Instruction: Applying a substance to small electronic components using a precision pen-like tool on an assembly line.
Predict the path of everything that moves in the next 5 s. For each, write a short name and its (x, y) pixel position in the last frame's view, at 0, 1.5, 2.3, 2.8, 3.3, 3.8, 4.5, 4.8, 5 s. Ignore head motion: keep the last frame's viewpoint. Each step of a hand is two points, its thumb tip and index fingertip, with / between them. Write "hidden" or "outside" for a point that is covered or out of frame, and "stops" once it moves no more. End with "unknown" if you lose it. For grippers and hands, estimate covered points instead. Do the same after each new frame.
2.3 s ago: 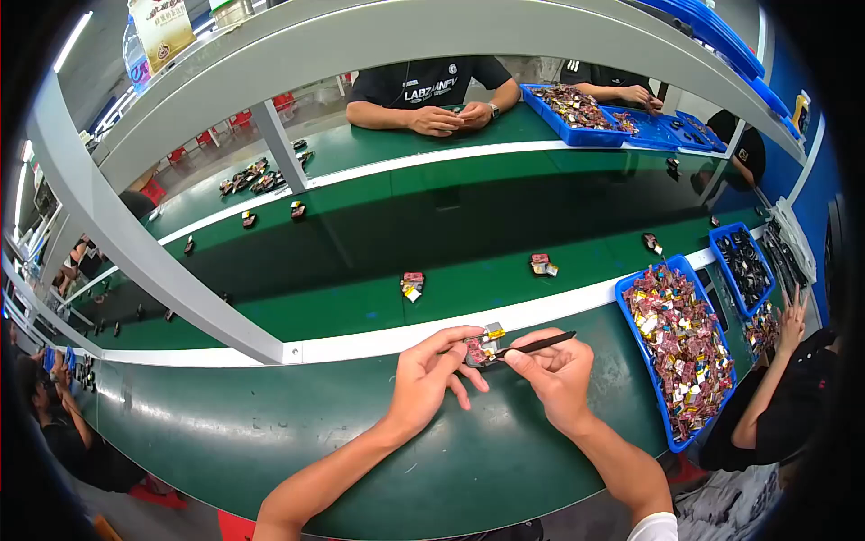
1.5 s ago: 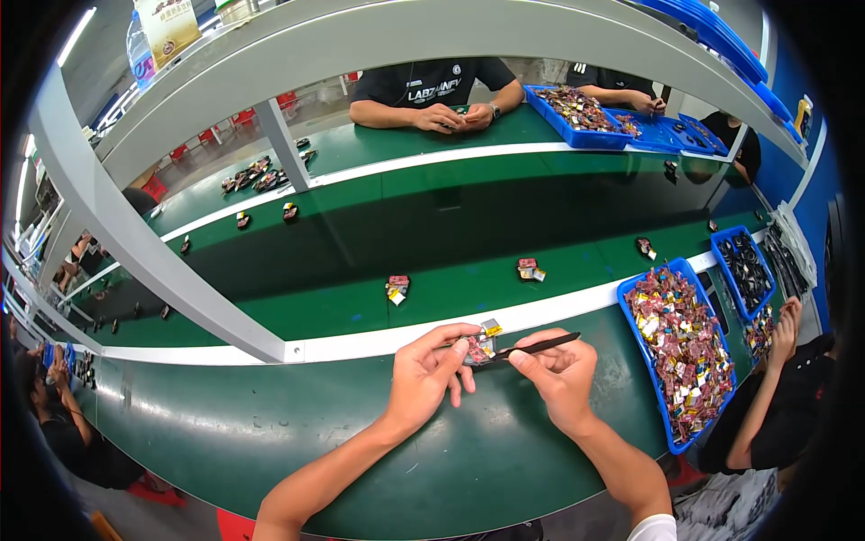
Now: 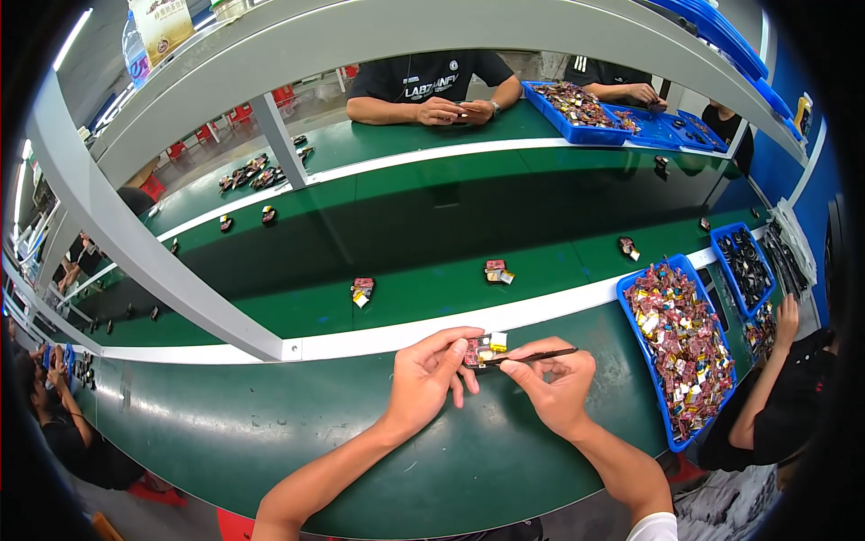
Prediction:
black tweezers: (532, 357) (563, 361) (539, 344) (535, 342) (538, 342) (540, 349) (547, 343) (549, 338) (551, 336)
small electronic module with battery: (484, 350) (560, 334) (371, 273) stops
small electronic module with battery: (362, 291) (362, 291) (330, 301) (329, 316) (478, 358) (495, 350) (505, 343) (510, 343) (513, 342)
left hand: (464, 342)/(481, 333) (516, 340)/(519, 328) (332, 282)/(333, 277) (323, 301)/(321, 296) (470, 339)/(462, 348) (484, 336)/(478, 344) (494, 332)/(487, 341) (500, 334)/(494, 339) (502, 334)/(501, 332)
right hand: (506, 362)/(513, 355) (542, 361)/(548, 360) (522, 348)/(526, 338) (519, 347)/(523, 340) (518, 354)/(521, 344) (519, 358)/(523, 348) (526, 352)/(533, 343) (532, 348)/(532, 339) (535, 346)/(533, 338)

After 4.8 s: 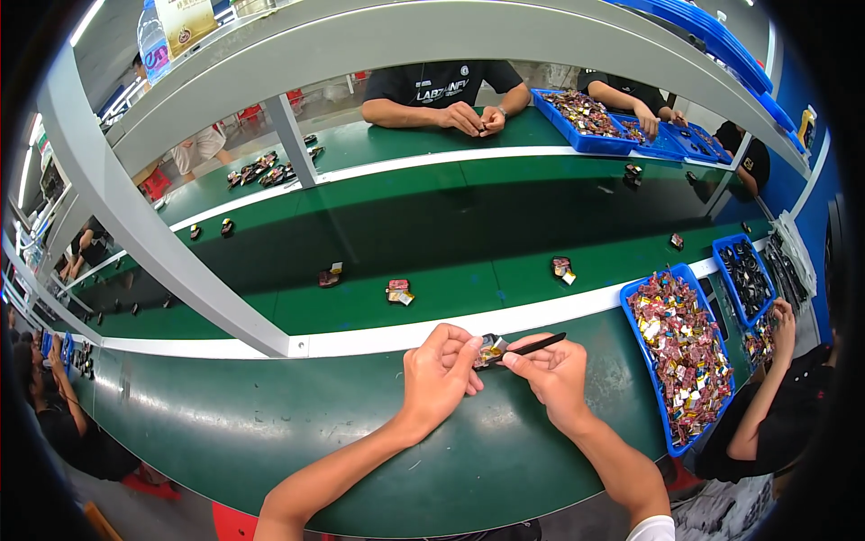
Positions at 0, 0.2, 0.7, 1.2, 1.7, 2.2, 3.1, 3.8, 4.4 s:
black tweezers: (528, 348) (531, 345) (535, 344) (546, 348) (547, 353) (548, 349) (543, 366) (551, 335) (542, 341)
small electronic module with battery: (488, 350) (493, 349) (499, 351) (513, 342) (516, 343) (519, 339) (524, 341) (391, 271) (391, 271)
small electronic module with battery: (399, 292) (399, 292) (399, 292) (399, 292) (399, 292) (399, 292) (399, 292) (346, 302) (328, 305)
left hand: (478, 341)/(473, 345) (481, 341)/(480, 339) (482, 339)/(488, 342) (489, 339)/(498, 330) (490, 337)/(499, 328) (494, 342)/(498, 326) (499, 346)/(503, 334) (358, 257)/(353, 252) (315, 291)/(319, 287)
right hand: (511, 356)/(512, 347) (514, 355)/(513, 347) (516, 358)/(517, 347) (523, 355)/(528, 346) (524, 357)/(529, 350) (526, 357)/(533, 346) (523, 365)/(528, 363) (535, 339)/(539, 329) (527, 344)/(531, 338)

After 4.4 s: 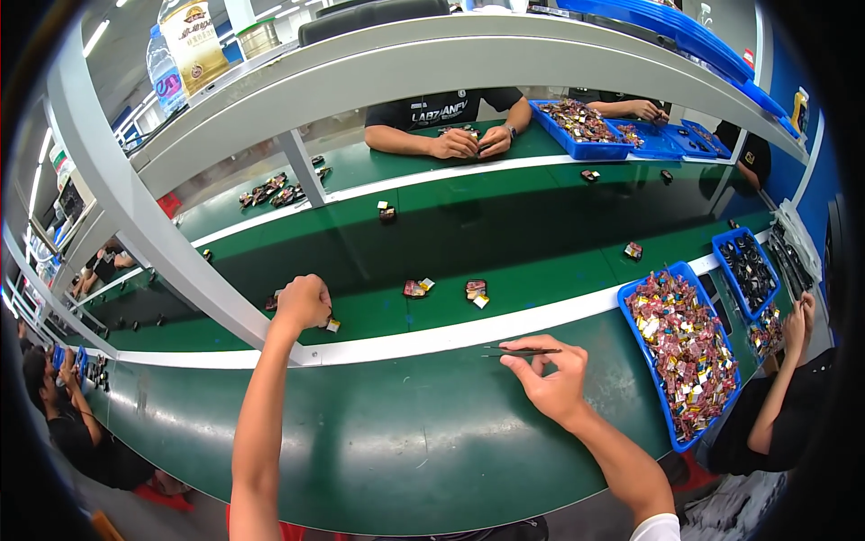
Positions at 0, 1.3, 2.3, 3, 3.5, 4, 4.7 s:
black tweezers: (523, 352) (532, 355) (540, 346) (537, 352) (537, 350) (533, 357) (530, 366)
small electronic module with battery: (330, 322) (483, 338) (492, 341) stops
left hand: (320, 310)/(323, 306) (477, 340)/(479, 337) (483, 343)/(487, 338) stops

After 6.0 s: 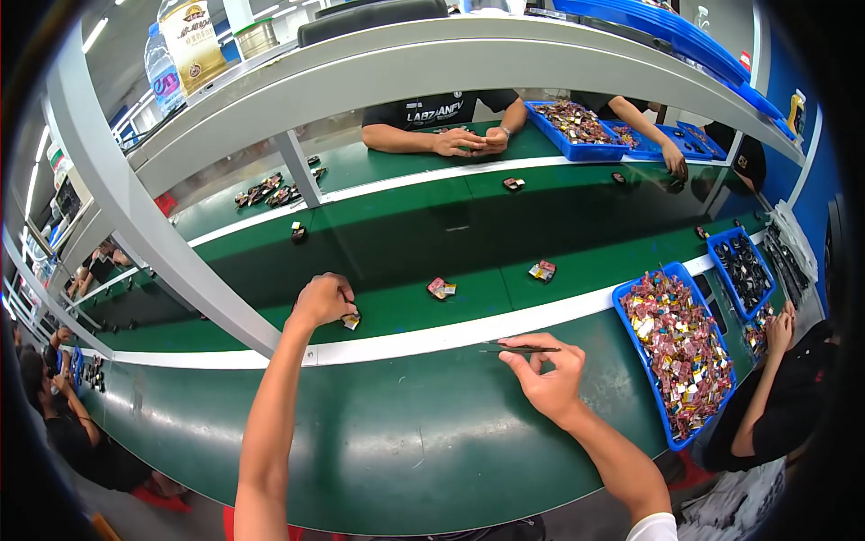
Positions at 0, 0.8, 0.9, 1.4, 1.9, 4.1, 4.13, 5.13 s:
small electronic module with battery: (349, 316) (477, 342) (477, 342) (479, 341) (483, 339) (479, 341) (478, 341) (383, 274)
left hand: (349, 310)/(346, 302) (471, 339)/(464, 345) (470, 341)/(463, 347) (472, 342)/(465, 346) (478, 345)/(482, 336) (477, 346)/(484, 341) (478, 346)/(484, 342) (379, 269)/(372, 265)
right hand: (507, 352)/(511, 342) (507, 359)/(514, 349) (507, 361)/(512, 351) (505, 361)/(511, 351) (511, 353)/(511, 346) (504, 367)/(511, 363) (505, 367)/(510, 363) (508, 353)/(511, 346)

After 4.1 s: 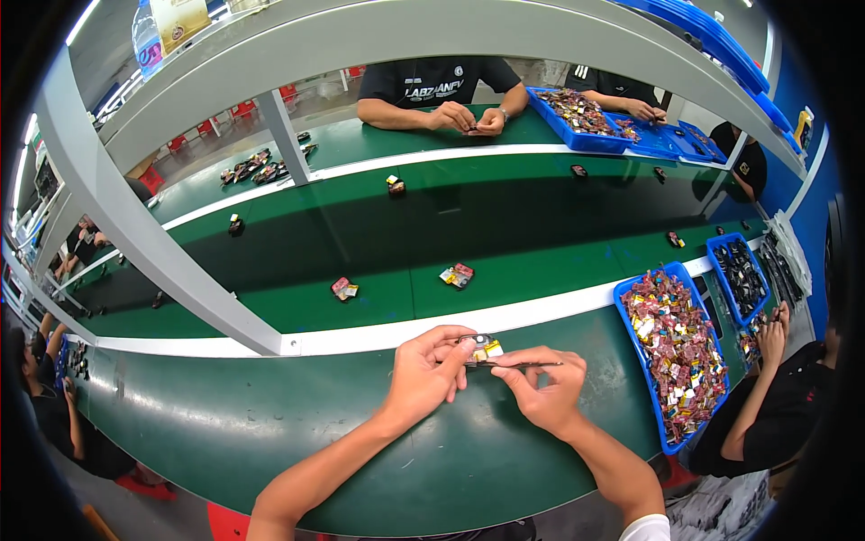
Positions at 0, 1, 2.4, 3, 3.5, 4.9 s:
black tweezers: (519, 364) (521, 352) (532, 337) stops
small electronic module with battery: (482, 349) (373, 262) (250, 285) stops
small electronic module with battery: (457, 276) (457, 276) (484, 345) (469, 339) (466, 338) (475, 341)
left hand: (471, 342)/(477, 338) (366, 254)/(359, 250) (468, 328)/(474, 331) (476, 335)/(479, 333) (475, 334)/(480, 330) (477, 336)/(488, 330)
right hand: (499, 366)/(505, 362) (502, 351)/(507, 344) (510, 347)/(515, 336) (509, 348)/(516, 341) stops

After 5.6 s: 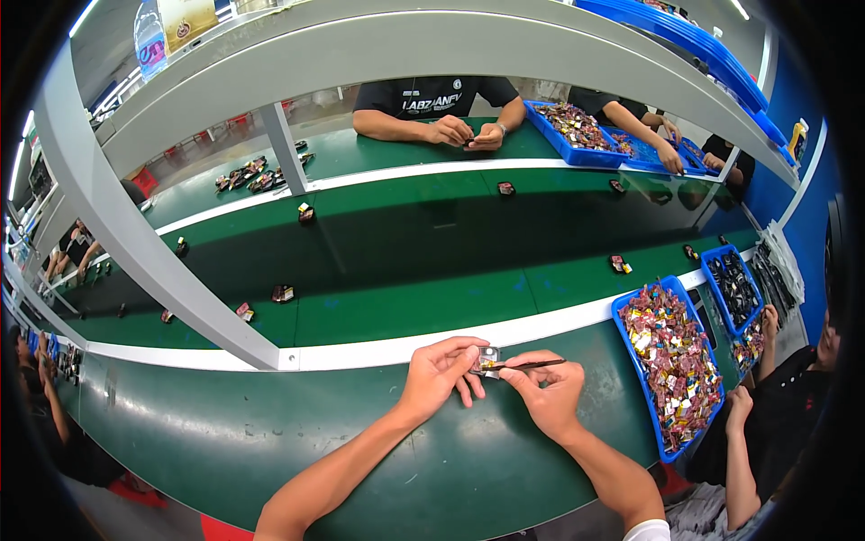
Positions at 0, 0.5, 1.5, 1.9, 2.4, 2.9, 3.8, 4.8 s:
black tweezers: (524, 367) (523, 368) (523, 367) (520, 376) (515, 384) (511, 380) (495, 393) (533, 367)
small electronic module with battery: (488, 361) (487, 361) (484, 362) (486, 362) (481, 364) (340, 287) (319, 303) (319, 303)
small electronic module with battery: (619, 264) (619, 264) (619, 264) (619, 264) (619, 264) (619, 264) (593, 274) (505, 375)
left hand: (475, 349)/(488, 345) (474, 350)/(487, 345) (475, 352)/(485, 345) (478, 354)/(487, 345) (480, 363)/(486, 350) (349, 280)/(342, 274) (563, 273)/(558, 267) (463, 360)/(464, 354)
right hand: (505, 369)/(511, 364) (503, 370)/(507, 363) (503, 371)/(509, 365) (501, 377)/(506, 373) (499, 380)/(501, 379) (498, 374)/(504, 371) (487, 389)/(490, 382) (514, 375)/(517, 369)

